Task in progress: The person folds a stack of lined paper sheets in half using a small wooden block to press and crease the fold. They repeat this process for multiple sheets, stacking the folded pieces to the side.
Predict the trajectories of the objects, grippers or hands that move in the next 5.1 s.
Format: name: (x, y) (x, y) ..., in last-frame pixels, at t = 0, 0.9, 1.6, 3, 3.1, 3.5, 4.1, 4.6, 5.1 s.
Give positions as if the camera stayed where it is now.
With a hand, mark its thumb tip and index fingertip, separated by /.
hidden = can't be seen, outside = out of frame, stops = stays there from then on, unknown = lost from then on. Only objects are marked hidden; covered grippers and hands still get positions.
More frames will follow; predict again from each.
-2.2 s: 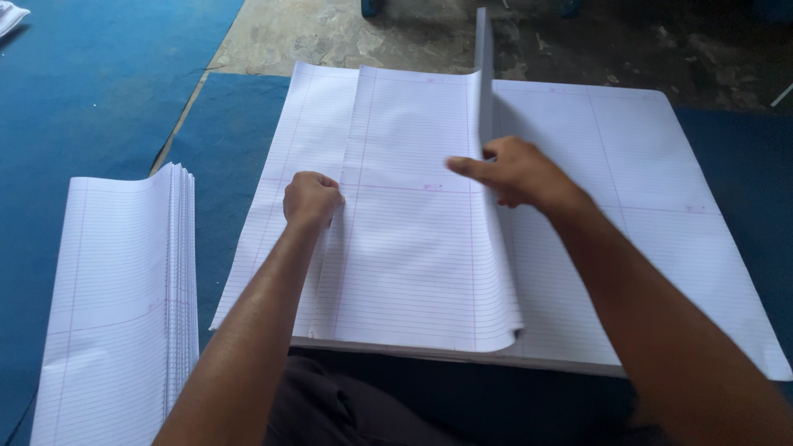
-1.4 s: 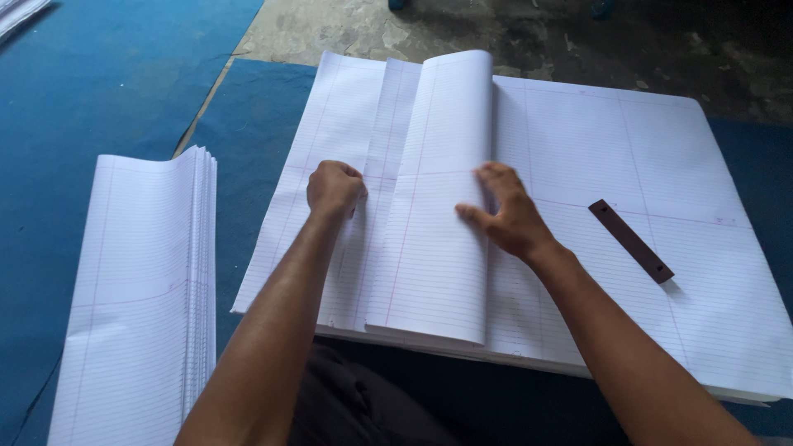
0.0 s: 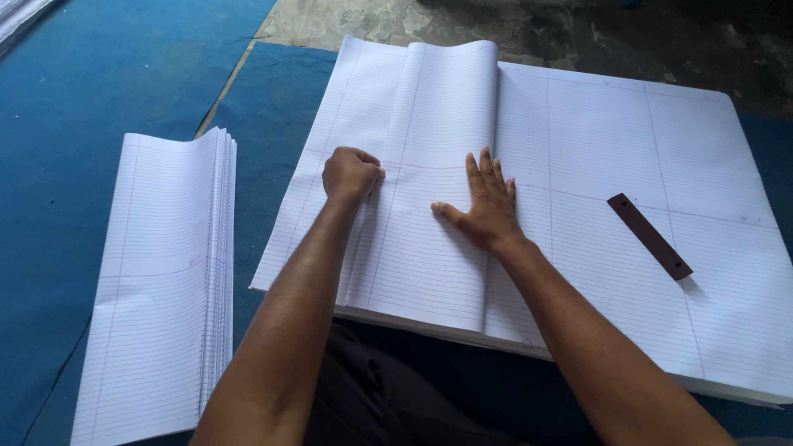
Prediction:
folded lined paper sheets: (428, 180) (426, 180) (426, 181) (436, 178) (437, 179) (438, 180) (438, 176) (437, 171) (437, 163)
dark wooden block: (649, 237) (649, 237) (649, 237) (646, 238) (644, 235) (515, 201) (484, 223) (490, 155) (486, 99)
left hand: (382, 171)/(380, 169) (380, 169)/(376, 170) (374, 174)/(374, 175) (412, 209)/(434, 153) (411, 210)/(435, 155) (412, 209)/(434, 153) (412, 210)/(435, 156) (413, 203)/(437, 150) (410, 192)/(435, 144)
right hand: (434, 209)/(473, 156) (428, 214)/(462, 162) (428, 214)/(457, 169) (653, 261)/(655, 221) (646, 258)/(648, 218) (524, 225)/(504, 188) (499, 235)/(470, 228) (504, 176)/(479, 165) (498, 118)/(478, 104)

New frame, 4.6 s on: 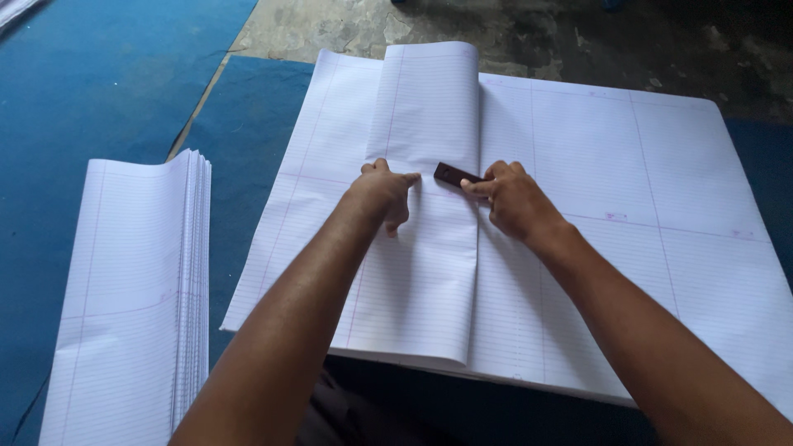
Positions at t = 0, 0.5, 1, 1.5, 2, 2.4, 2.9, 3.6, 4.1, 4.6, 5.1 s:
folded lined paper sheets: (418, 198) (418, 191) (415, 183) (413, 184) (419, 188) (416, 196) (425, 203) (427, 203) (427, 207) (429, 205) (439, 204)
dark wooden block: (472, 183) (467, 121) (464, 80) (467, 67) (473, 108) (470, 155) (464, 250) (458, 355) (467, 402) (705, 277) outside
left hand: (393, 235)/(417, 175) (390, 223)/(415, 170) (382, 200)/(410, 163) (381, 192)/(409, 163) (387, 211)/(413, 167) (383, 220)/(415, 173) (394, 237)/(417, 172) (389, 239)/(411, 183) (389, 232)/(408, 190) (401, 238)/(408, 193) (416, 238)/(416, 195)
right hand: (489, 203)/(462, 191) (481, 139)/(460, 124) (468, 100)/(459, 83) (478, 90)/(468, 72) (490, 125)/(473, 107) (484, 166)/(466, 154) (470, 257)/(455, 248) (488, 360)/(458, 345) (493, 399)/(467, 390) (705, 298)/(693, 268) outside

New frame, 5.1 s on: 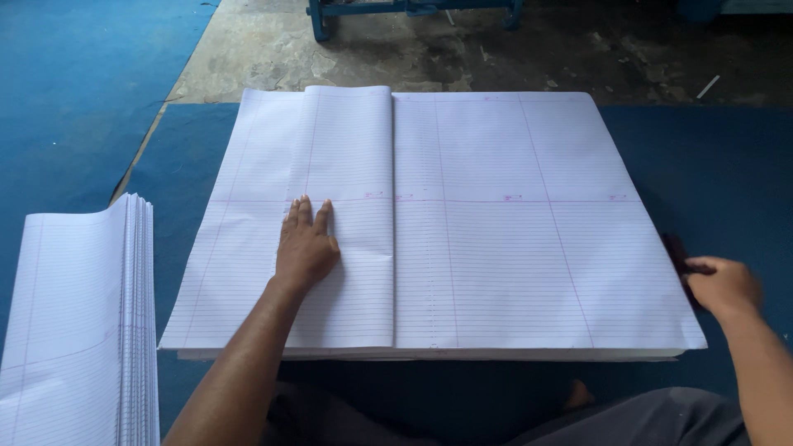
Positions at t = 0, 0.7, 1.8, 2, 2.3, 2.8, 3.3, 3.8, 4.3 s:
folded lined paper sheets: (344, 204) (347, 203) (330, 207) (316, 202) (298, 213) (281, 210) (278, 216) (169, 212) outside
left hand: (326, 236)/(323, 199) (330, 232)/(328, 198) (382, 218)/(372, 200) (357, 194)/(352, 188) (297, 157)/(298, 153) (230, 174)/(238, 171) (234, 220)/(219, 216) (118, 212)/(103, 202) outside
right hand: (688, 277)/(691, 261) (692, 325)/(696, 326) (511, 223)/(510, 211) (438, 224)/(440, 209) (339, 203)/(349, 220) (318, 218)/(334, 224) (310, 242)/(329, 226) (207, 243)/(231, 221) (43, 337)/(78, 304)

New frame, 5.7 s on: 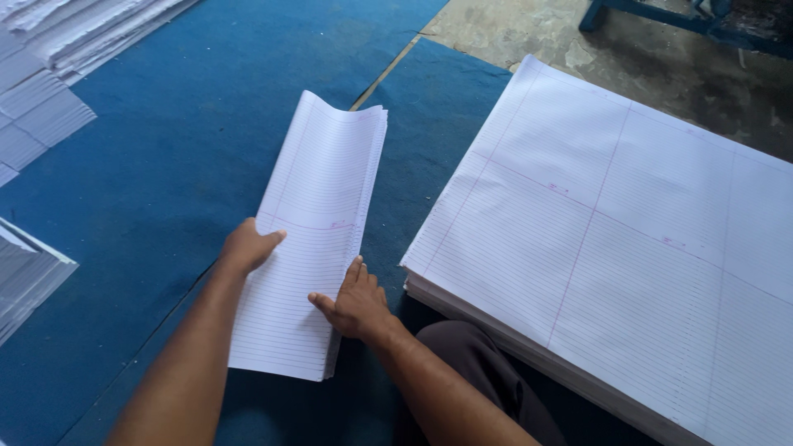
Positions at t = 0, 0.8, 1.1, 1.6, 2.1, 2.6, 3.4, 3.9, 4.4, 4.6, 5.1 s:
left hand: (291, 224)/(267, 218) (292, 220)/(239, 196) (309, 175)/(277, 147) (457, 174)/(444, 134) (665, 251)/(680, 194) outside outside outside outside outside outside
right hand: (310, 296)/(356, 263) (310, 271)/(360, 236) (340, 237)/(358, 203) (474, 225)/(479, 182) (780, 341)/(787, 303) outside outside outside outside outside outside

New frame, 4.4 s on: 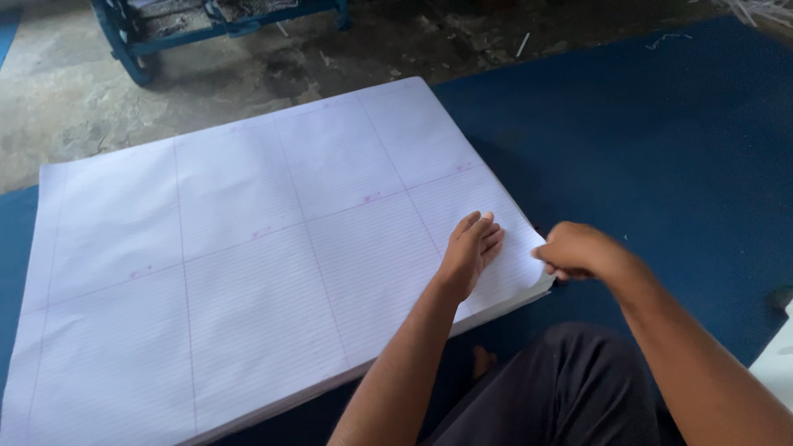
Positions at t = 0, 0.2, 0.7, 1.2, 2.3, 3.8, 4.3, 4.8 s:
left hand: (486, 215)/(480, 217) (468, 199)/(468, 210) (438, 182)/(442, 193) (425, 161)/(429, 172) (474, 150)/(435, 146) (479, 154)/(457, 150) (471, 160)/(454, 148) (477, 155)/(464, 155)
right hand: (530, 253)/(553, 273) (498, 260)/(522, 268) (526, 285)/(553, 283) (532, 279)/(566, 276) (528, 274)/(558, 270) (527, 275)/(554, 274) stops

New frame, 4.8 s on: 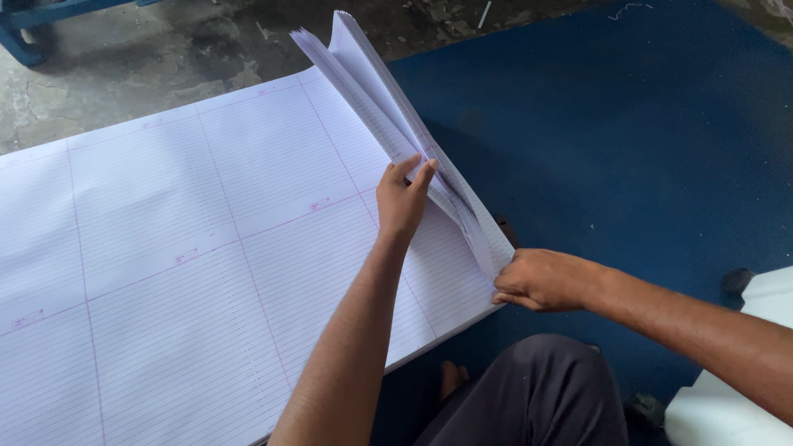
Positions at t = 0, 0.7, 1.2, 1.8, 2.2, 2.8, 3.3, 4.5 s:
large lined paper sheets: (211, 253) (210, 252) (213, 251) (212, 254) (214, 256) (212, 259) (215, 264) (200, 284)
left hand: (434, 163)/(420, 159) (423, 172)/(419, 175) (425, 169)/(417, 165) (500, 279)/(478, 204) (481, 337)/(492, 244) (493, 343)/(474, 254) (437, 216)/(433, 220) (223, 249)/(222, 253)
right hand: (494, 306)/(524, 303) (497, 303)/(528, 298) (470, 195)/(477, 223) (483, 200)/(476, 210) (482, 204)/(480, 211) (486, 211)/(481, 225) (463, 204)/(478, 215) (223, 339)/(270, 323)

